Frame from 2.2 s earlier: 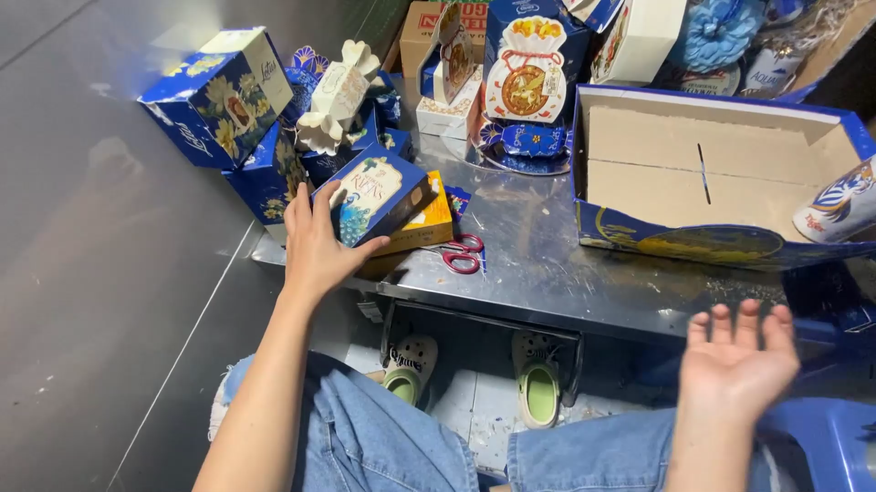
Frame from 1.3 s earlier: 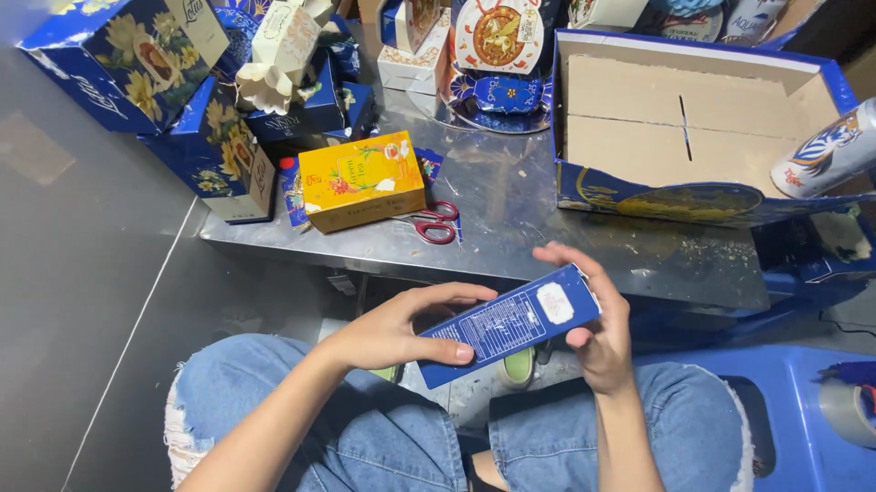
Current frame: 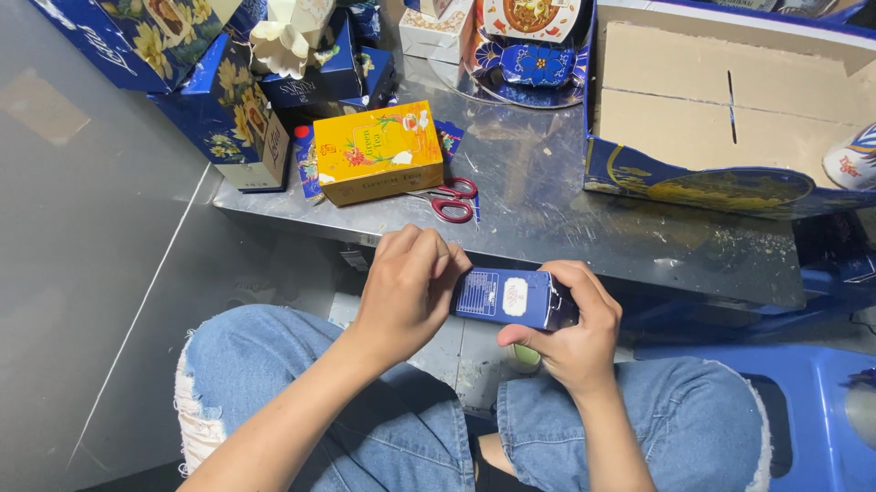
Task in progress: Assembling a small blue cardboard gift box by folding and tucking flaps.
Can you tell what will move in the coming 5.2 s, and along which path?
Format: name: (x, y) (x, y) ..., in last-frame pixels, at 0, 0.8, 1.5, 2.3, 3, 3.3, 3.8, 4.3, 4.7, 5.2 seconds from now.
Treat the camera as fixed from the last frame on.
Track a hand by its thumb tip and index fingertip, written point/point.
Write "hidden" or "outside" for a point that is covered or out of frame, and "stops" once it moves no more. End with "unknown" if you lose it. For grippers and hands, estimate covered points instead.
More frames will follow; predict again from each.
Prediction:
blue peacock raisins box: (504, 298) (531, 289) (520, 289) (521, 314) (518, 337) (514, 343) (494, 344) (478, 352) (484, 332) (485, 329)
left hand: (447, 266)/(439, 284) (421, 242)/(398, 220) (477, 313)/(472, 273) (514, 356)/(535, 321) (507, 335)/(530, 308) (505, 323)/(519, 310) (491, 298)/(511, 256) (501, 304)/(521, 251) (509, 309)/(500, 231) (499, 277)/(485, 230)
right hand: (496, 335)/(540, 276) (594, 344)/(604, 263) (558, 337)/(590, 269) (531, 361)/(538, 273) (542, 360)/(524, 272) (510, 359)/(524, 278) (606, 359)/(549, 272) (549, 314)/(526, 261) (512, 286)/(510, 262) (475, 311)/(501, 268)

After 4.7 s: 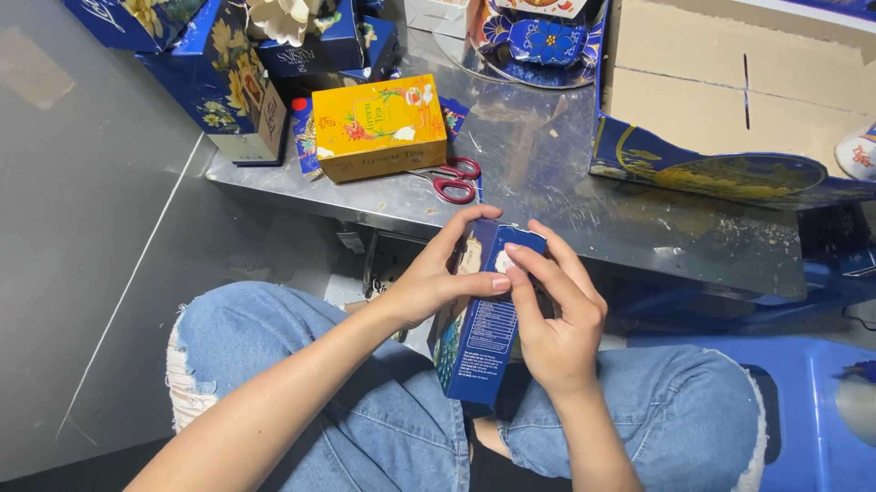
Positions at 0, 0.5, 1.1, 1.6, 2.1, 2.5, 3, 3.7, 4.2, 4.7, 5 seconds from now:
blue peacock raisins box: (485, 314) (486, 311) (484, 305) (483, 303) (477, 296) (479, 294) (480, 290) (474, 250) (485, 243) (462, 230) (492, 225)
left hand: (511, 292)/(503, 213) (502, 259)/(488, 211) (502, 252)/(480, 216) (507, 252)/(480, 211) (505, 253)/(472, 211) (507, 250)/(473, 209) (502, 245)/(470, 206) (496, 247)/(437, 198) (448, 188)/(433, 182) (403, 170)/(464, 177) (429, 183)/(436, 176)
right hand: (515, 268)/(514, 243) (477, 292)/(505, 249) (492, 280)/(510, 274) (492, 279)/(516, 265) (499, 273)/(513, 283) (497, 270)/(520, 262) (496, 266)/(517, 267) (499, 264)/(513, 267) (596, 254)/(598, 267) (526, 301)/(564, 249) (477, 305)/(546, 236)

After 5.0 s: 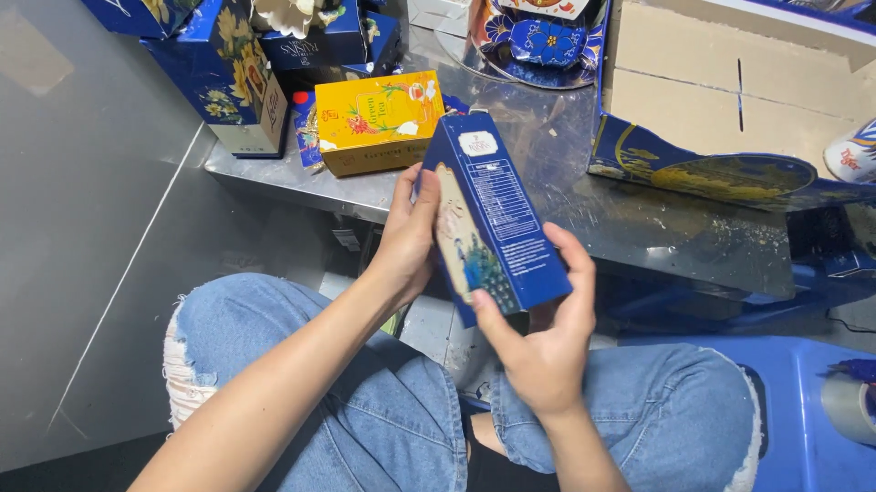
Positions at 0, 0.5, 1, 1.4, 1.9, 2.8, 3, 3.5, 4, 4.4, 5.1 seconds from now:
blue peacock raisins box: (493, 219) (510, 234) (496, 256) (503, 264) (502, 268) (503, 273) (505, 272) (524, 296) (528, 269) (539, 238) (582, 208)
left hand: (431, 176)/(437, 171) (524, 288)/(509, 282) (508, 293)/(501, 311) (515, 297)/(503, 315) (518, 307)/(509, 315) (531, 320)/(515, 311) (534, 314)/(508, 288) (527, 316)/(518, 308) (497, 276)/(490, 290) (522, 288)/(495, 291) (527, 279)/(529, 270)
right hand: (478, 297)/(548, 229) (520, 291)/(547, 233) (515, 303)/(530, 239) (524, 311)/(523, 246) (517, 315)/(529, 243) (514, 318)/(530, 250) (519, 314)/(533, 244) (517, 343)/(525, 270) (537, 316)/(560, 246) (544, 282)/(574, 235) (569, 274)/(556, 239)

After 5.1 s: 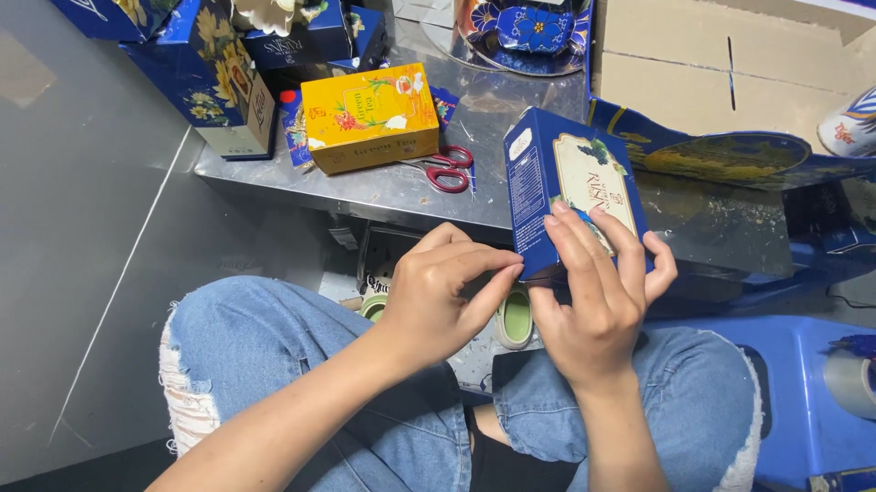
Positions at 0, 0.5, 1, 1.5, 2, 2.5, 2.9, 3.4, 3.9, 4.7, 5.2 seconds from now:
blue peacock raisins box: (572, 195) (536, 194) (502, 216) (481, 230) (532, 212) (527, 221) (507, 219) (496, 212) (517, 234) stops
left hand: (519, 270)/(521, 260) (454, 216)/(453, 232) (505, 281)/(499, 289) (506, 292)/(482, 298) (455, 228)/(420, 235) (444, 203)/(438, 144) (448, 235)/(433, 166) (434, 232)/(413, 162) (463, 270)/(443, 192) (473, 268)/(451, 197) (474, 272)/(453, 199)
right hand: (563, 263)/(547, 228) (524, 252)/(573, 229) (513, 281)/(556, 252) (497, 292)/(545, 255) (545, 275)/(619, 234) (552, 282)/(625, 238) (548, 267)/(606, 205) (614, 245)/(619, 236) (538, 272)/(562, 248) (525, 257)/(534, 267) (524, 259)/(541, 276)

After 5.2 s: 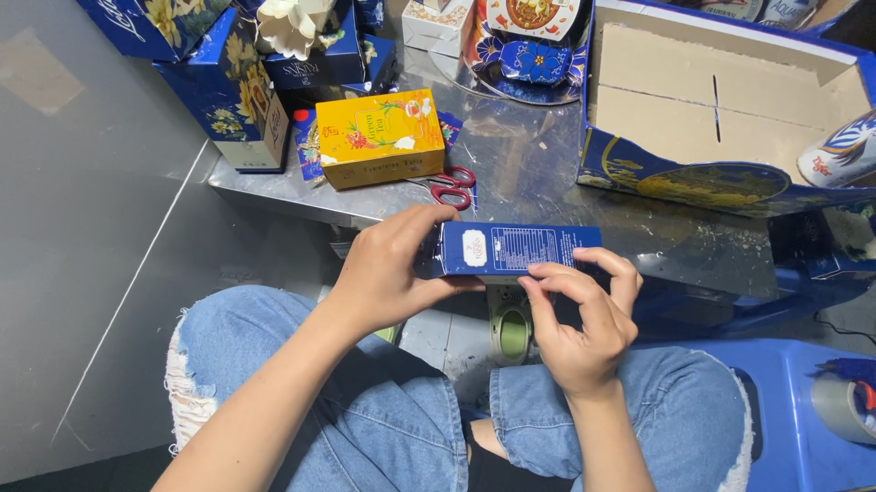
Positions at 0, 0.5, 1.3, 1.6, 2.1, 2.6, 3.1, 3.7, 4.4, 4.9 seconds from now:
blue peacock raisins box: (515, 251) (492, 224) (498, 229) (491, 279) (499, 267) (499, 259) (496, 255) (499, 256) (459, 213) (483, 250)
left hand: (476, 284)/(458, 215) (452, 250)/(421, 191) (449, 230)/(440, 210) (492, 292)/(458, 173) (476, 258)/(474, 182) (477, 290)/(481, 228) (460, 279)/(474, 220) (461, 283)/(479, 227) (446, 248)/(429, 188) (460, 278)/(457, 215)
right hand: (524, 273)/(539, 290) (618, 251)/(631, 290) (554, 275)/(591, 224) (547, 270)/(558, 237) (524, 299)/(534, 273) (523, 288)/(530, 270) (529, 276)/(550, 252) (543, 268)/(551, 298) (567, 264)/(593, 289) (521, 285)/(568, 268)

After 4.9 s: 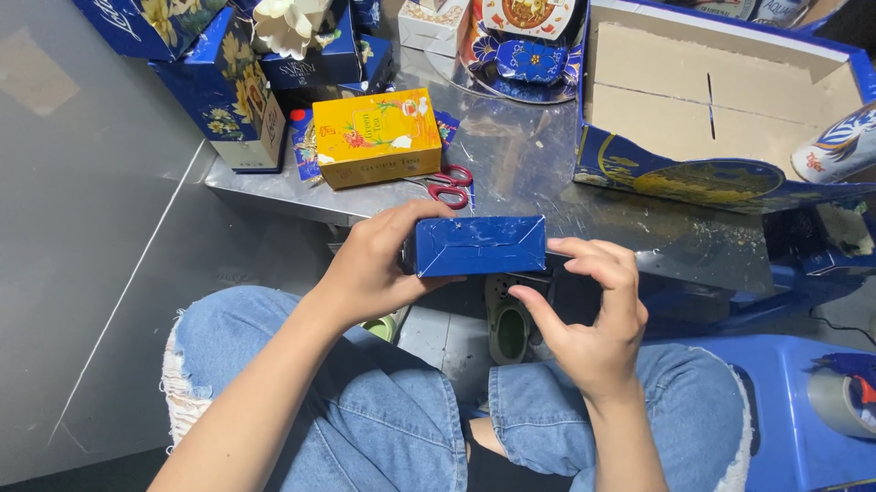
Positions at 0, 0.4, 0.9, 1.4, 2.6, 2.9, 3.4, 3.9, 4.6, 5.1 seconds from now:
blue peacock raisins box: (479, 247) (473, 264) (470, 262) (466, 263) (457, 272) (452, 273) (453, 242) (479, 244) stops
left hand: (456, 276)/(453, 213) (453, 301)/(462, 233) (453, 304)/(461, 228) (449, 303)/(458, 228) (440, 297)/(448, 225) (437, 300)/(445, 228) (443, 270)/(434, 211) (457, 270)/(456, 223) (433, 270)/(462, 227) (437, 279)/(467, 235)
right hand: (517, 282)/(564, 265) (510, 296)/(532, 301) (510, 294)/(545, 292) (505, 295)/(538, 318) (528, 293)/(560, 303) (543, 276)/(564, 301) (551, 286)/(580, 305) (525, 290)/(550, 320) (503, 285)/(529, 304) (509, 280)/(524, 303)

